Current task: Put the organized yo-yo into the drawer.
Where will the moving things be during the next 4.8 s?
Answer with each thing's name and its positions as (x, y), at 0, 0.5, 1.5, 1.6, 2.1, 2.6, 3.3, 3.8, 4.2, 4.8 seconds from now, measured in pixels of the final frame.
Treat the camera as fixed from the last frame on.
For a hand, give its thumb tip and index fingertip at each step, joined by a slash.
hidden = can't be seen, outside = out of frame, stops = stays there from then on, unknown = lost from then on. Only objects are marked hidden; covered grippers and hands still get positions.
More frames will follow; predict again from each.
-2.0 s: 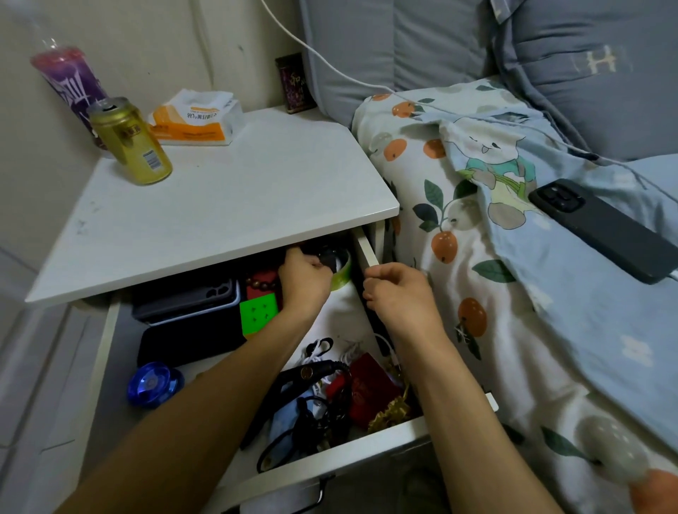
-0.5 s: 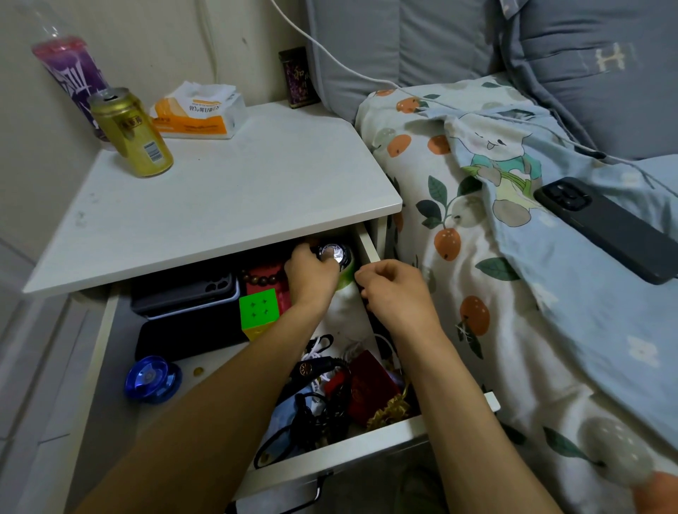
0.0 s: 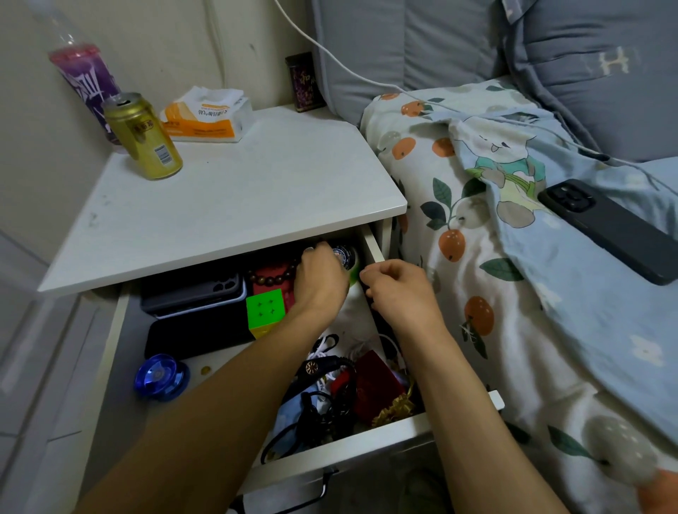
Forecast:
black hair straightener with cord: (301, 376) (301, 376) (301, 376) (301, 376) (301, 376) (272, 386) (290, 407) (277, 402) (264, 415) (256, 415)
small black earbud case: hidden hidden (174, 468) (174, 468) (174, 468) (174, 468) (174, 468) (167, 475) (192, 390) hidden
left hand: (335, 260)/(328, 260) (327, 279)/(345, 246) (252, 345)/(266, 333) (232, 366)/(247, 353) (159, 388)/(187, 369) (201, 380)/(224, 356) (211, 419)/(214, 415) (201, 464)/(199, 451) (201, 392)/(212, 372) (192, 373)/(209, 362)
right hand: (366, 269)/(359, 272) (366, 272)/(358, 273) (335, 324)/(319, 315) (321, 338)/(310, 326) (255, 392)/(244, 374) (270, 419)/(258, 377) (301, 414)/(279, 403) (280, 402)/(260, 384) (268, 431)/(246, 397) (265, 422)/(252, 401)

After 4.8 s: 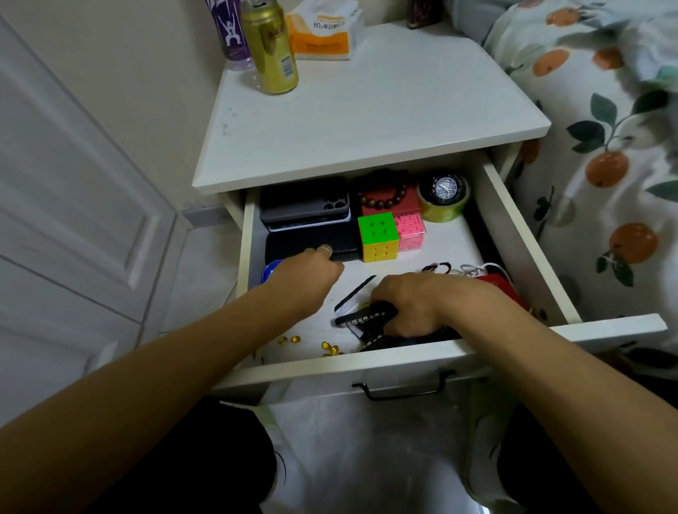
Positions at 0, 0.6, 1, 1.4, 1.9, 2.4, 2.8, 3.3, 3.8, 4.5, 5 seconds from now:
black hair straightener with cord: (371, 319) (391, 314) (378, 311) (360, 304) (341, 310) stops
red pouch with gold trim: (498, 288) (498, 288) (490, 291) (481, 290) (496, 274) (473, 281) (444, 305) stops
light blue wipes packet: (401, 329) (401, 329) (401, 329) (401, 329) (401, 329) (401, 315) (401, 303) (400, 286) (397, 259) (294, 249) (259, 258)
small purple plastic box: hidden hidden hidden hidden (510, 319) (510, 319) (494, 306) (473, 290) (452, 273) (387, 285) (361, 289)
left hand: (311, 278)/(324, 271) (385, 291)/(385, 272) (409, 308)/(419, 275) (392, 289)/(394, 275) (411, 282)/(414, 278) (411, 330)/(421, 333) (391, 325)/(396, 338) (415, 286)/(413, 258) (400, 251)/(401, 236) (334, 257)/(339, 225) (306, 267)/(303, 251)
right hand: (384, 323)/(367, 307) (460, 281)/(430, 272) (488, 283)/(465, 266) (477, 305)/(454, 272) (510, 289)/(487, 283) (476, 273)/(463, 267) (497, 302)/(480, 293) (481, 320)/(484, 314) (447, 249)/(442, 246) (337, 246)/(352, 248) (316, 261)/(319, 254)

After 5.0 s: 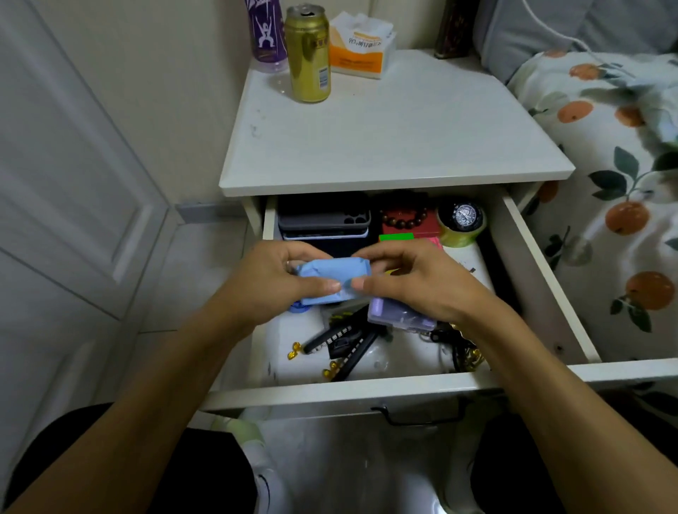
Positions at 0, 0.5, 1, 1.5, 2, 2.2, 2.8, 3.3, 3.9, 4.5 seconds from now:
light blue wipes packet: (333, 280) (318, 265) (322, 250) (317, 246) stops
small purple plastic box: (400, 314) (393, 290) (393, 289) (376, 269) (369, 253) (367, 260) (372, 242) (369, 246) (361, 244) (361, 244)
left hand: (339, 284)/(338, 267) (310, 272)/(320, 261) (301, 259)/(311, 234) (333, 254)/(340, 236) (360, 267)/(351, 230) (365, 282)/(370, 236) (357, 257)/(358, 244) (358, 257)/(366, 226) (314, 294)/(311, 287) (343, 297)/(338, 287)
right hand: (353, 280)/(355, 273) (367, 246)/(371, 269) (375, 251)/(380, 276) (382, 272)/(377, 241) (384, 253)/(382, 250) (380, 256)/(378, 252) (423, 252)/(427, 245) (421, 257)/(419, 259) (374, 282)/(366, 273) (390, 288)/(377, 280)

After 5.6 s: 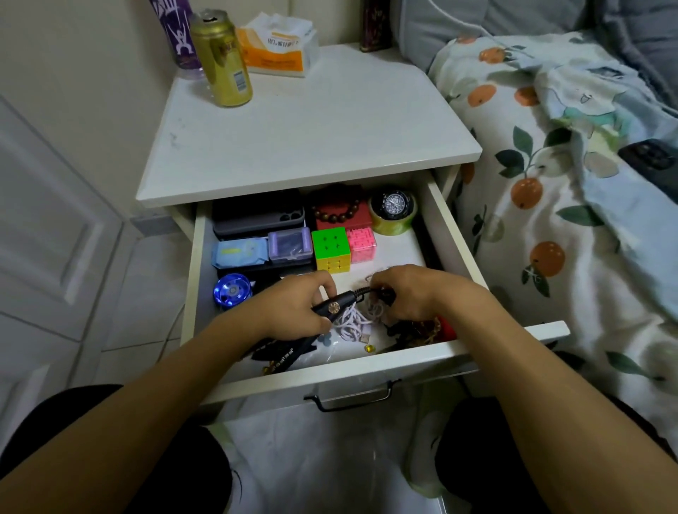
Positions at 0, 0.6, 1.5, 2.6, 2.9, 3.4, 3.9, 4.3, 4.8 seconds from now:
black hair straightener with cord: (302, 331) (315, 338) (283, 304) (299, 360) (293, 354) stops
packet with black and yellow cord: (270, 324) (270, 324) (270, 324) (270, 324) (285, 348) (278, 305) (321, 296) (349, 319) (336, 315)
clear plastic bag of ear tips: (311, 341) (311, 341) (311, 341) (311, 341) (311, 341) (334, 292) (380, 272) (403, 255) (394, 253)
left hand: (330, 322)/(335, 299) (365, 309)/(354, 318) (325, 238)/(342, 249) (310, 351)/(319, 305) (309, 331)/(308, 320) (315, 289)/(311, 286) (354, 269)/(362, 260) (365, 296)/(388, 303) (359, 300)/(384, 307)
right hand: (386, 313)/(369, 286) (407, 281)/(388, 285) (342, 281)/(351, 226) (383, 321)/(379, 334) (376, 325)/(374, 338) (355, 295)/(350, 278) (403, 253)/(401, 260) (419, 243)/(420, 244) (410, 254)/(404, 262)

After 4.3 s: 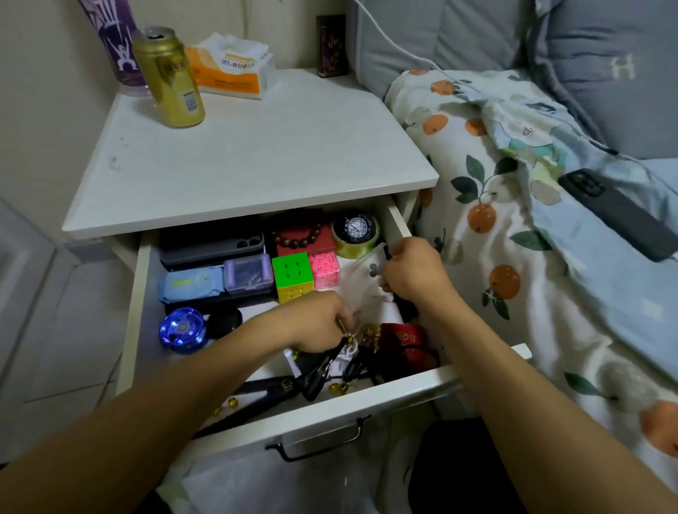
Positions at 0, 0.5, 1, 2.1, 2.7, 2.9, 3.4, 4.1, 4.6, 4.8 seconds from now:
packet with black and yellow cord: (312, 362) (301, 362) (302, 365) (301, 364) (300, 361) (299, 348) (335, 294) (372, 273) (361, 270) (357, 270)
clear plastic bag of ear tips: (368, 282) (360, 279) (361, 277) (359, 282) (354, 283) (354, 282) hidden hidden hidden hidden
left hand: (330, 326)/(355, 331) (324, 330)/(351, 335) (327, 331)/(353, 333) (326, 332)/(351, 336) (324, 333)/(352, 330) (325, 319)/(350, 313) (337, 259)/(336, 250) (351, 290)/(345, 297) (360, 309)/(355, 317) (363, 309)/(358, 315)
right hand: (383, 268)/(385, 268) (374, 278)/(369, 287) (370, 276)/(370, 275) (361, 314)/(357, 276) (353, 313)/(354, 285) (368, 285)/(359, 265) (351, 289)/(354, 299) (398, 281)/(396, 289) (383, 274)/(391, 273) (385, 272)/(387, 269)

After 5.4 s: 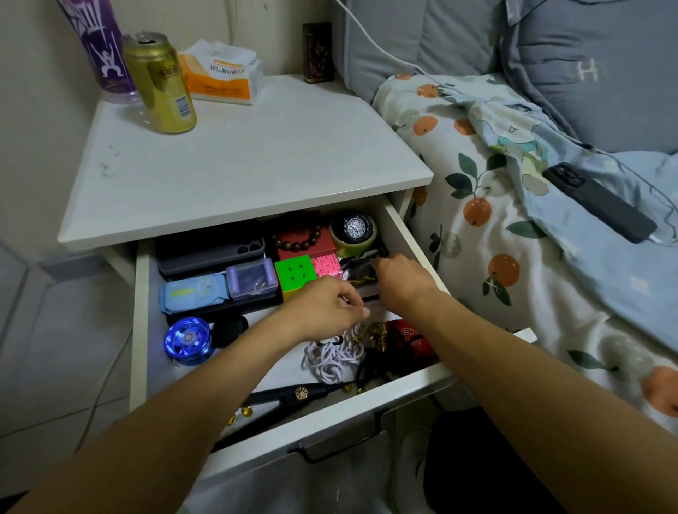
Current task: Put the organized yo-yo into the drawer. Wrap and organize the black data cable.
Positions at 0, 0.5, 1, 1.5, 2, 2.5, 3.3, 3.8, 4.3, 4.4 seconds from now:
black hair straightener with cord: (270, 405) (270, 405) (270, 405) (270, 405) (270, 405) (270, 405) (267, 403) (266, 356) (261, 346) (255, 358)
tangled white earphones: (334, 356) (334, 356) (342, 371) (341, 369) (347, 369) (338, 382) (335, 346) (361, 363) stops
left hand: (370, 309)/(365, 310) (365, 310)/(363, 307) (344, 352)/(365, 337) (347, 346)/(368, 339) (345, 362)/(344, 325) (197, 412)/(225, 384) (262, 403)/(259, 393) (259, 336)/(266, 336) (308, 329)/(305, 311) (296, 345)/(299, 326)
right hand: (386, 279)/(377, 266) (383, 283)/(376, 270) (405, 337)/(396, 342) (398, 340)/(392, 333) (361, 330)/(364, 318) (304, 360)/(276, 337) (337, 355)/(308, 336) (321, 338)/(336, 342) (322, 314)/(342, 312) (329, 319)/(349, 312)

